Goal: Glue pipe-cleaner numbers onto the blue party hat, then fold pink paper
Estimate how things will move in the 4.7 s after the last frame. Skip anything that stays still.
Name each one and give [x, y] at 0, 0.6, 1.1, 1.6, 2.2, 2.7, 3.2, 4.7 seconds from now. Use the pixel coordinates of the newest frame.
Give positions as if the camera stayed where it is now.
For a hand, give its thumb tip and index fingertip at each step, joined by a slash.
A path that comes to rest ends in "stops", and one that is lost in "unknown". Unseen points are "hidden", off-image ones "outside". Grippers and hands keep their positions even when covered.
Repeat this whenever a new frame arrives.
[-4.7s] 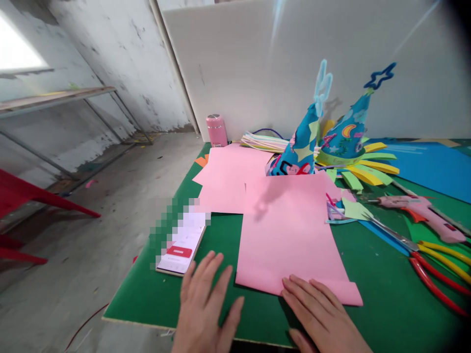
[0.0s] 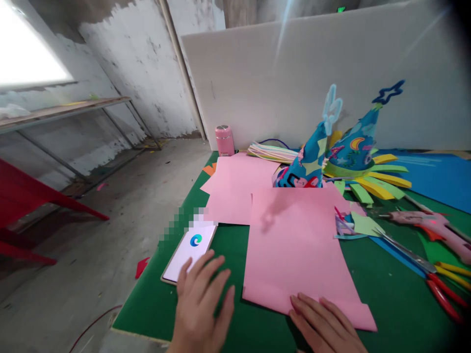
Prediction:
pink paper sheet with folded edge: [299, 250] [297, 241] stops
left hand: [228, 286]/[233, 277] outside/[293, 316] outside/[291, 314] outside/[291, 312] outside/[288, 310] outside/[290, 309] outside/[288, 309] outside/[286, 309]
right hand: [300, 340]/[290, 314] [311, 345]/[293, 311] [311, 344]/[293, 313] [312, 348]/[293, 314] [313, 351]/[292, 314] [314, 351]/[292, 309] [313, 351]/[293, 313] [307, 347]/[287, 315]

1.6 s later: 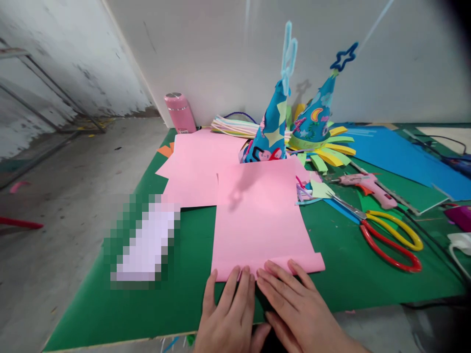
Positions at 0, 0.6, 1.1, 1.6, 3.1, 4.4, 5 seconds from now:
left hand: [268, 316]/[257, 281] [268, 319]/[254, 279] [269, 318]/[256, 277] [267, 321]/[254, 278] [268, 327]/[252, 279] [267, 323]/[253, 277] [241, 316]/[228, 276]
right hand: [273, 306]/[257, 282] [274, 308]/[256, 283] [275, 307]/[255, 279] [275, 308]/[257, 282] [269, 307]/[252, 284] [339, 308]/[328, 272] [270, 308]/[258, 286]

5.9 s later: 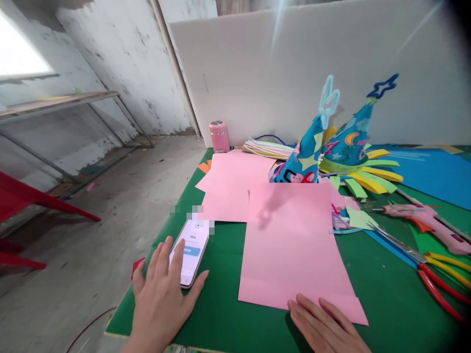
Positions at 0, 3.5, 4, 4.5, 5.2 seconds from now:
left hand: [199, 269]/[183, 242] [204, 246]/[197, 227] [204, 279]/[198, 253] [244, 305]/[244, 278] outside/[294, 308]

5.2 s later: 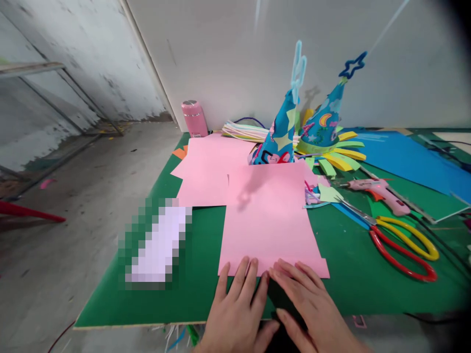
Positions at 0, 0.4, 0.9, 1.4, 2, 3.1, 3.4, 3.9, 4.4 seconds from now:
left hand: [277, 321]/[268, 276] [271, 320]/[261, 277] [226, 322]/[222, 281] [246, 292]/[255, 280] [240, 294]/[257, 279] [206, 298]/[220, 283] [261, 345]/[263, 278] unknown
right hand: [288, 309]/[273, 276] [285, 306]/[269, 276] [284, 306]/[268, 279] [286, 306]/[268, 279] [286, 308]/[268, 278] [285, 307]/[268, 279] [285, 309]/[268, 279] [279, 272]/[269, 237] [295, 272]/[284, 238]

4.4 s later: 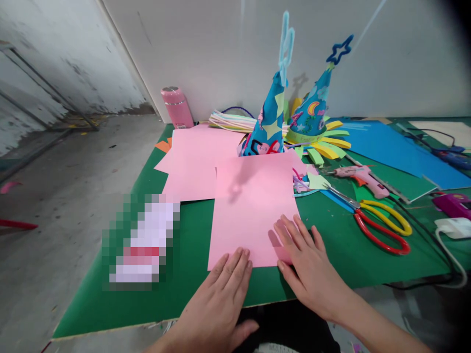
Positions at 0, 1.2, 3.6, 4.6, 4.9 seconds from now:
smartphone: [146, 240] [146, 240] [134, 248] [122, 228] [136, 222]
left hand: [254, 322]/[256, 266] [253, 323]/[256, 265] [134, 284]/[101, 258] [129, 254]/[87, 239] [139, 248]/[103, 229]
right hand: [286, 258]/[275, 227] [330, 253]/[321, 225] unknown

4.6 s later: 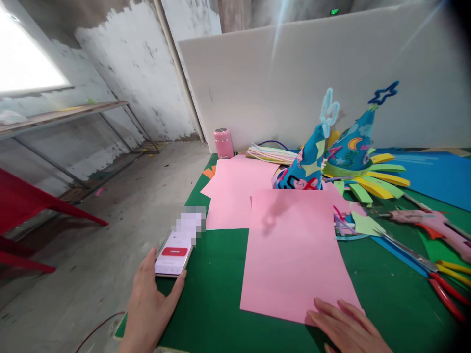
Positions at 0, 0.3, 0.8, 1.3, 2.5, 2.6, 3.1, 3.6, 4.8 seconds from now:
smartphone: [179, 243] [188, 239] stops
left hand: [181, 269]/[156, 247] [189, 265]/[167, 242] [259, 304]/[270, 279] [281, 308]/[271, 295] [289, 320]/[286, 311] [289, 320]/[287, 310] [287, 320]/[280, 312] [277, 314]/[281, 310] [258, 306]/[269, 296]
right hand: [330, 335]/[310, 317] [332, 335]/[311, 318] outside/[319, 317] [347, 327]/[334, 292] [338, 327]/[325, 305] [338, 327]/[324, 304] [337, 326]/[329, 321] [339, 330]/[328, 319] [348, 338]/[328, 327]

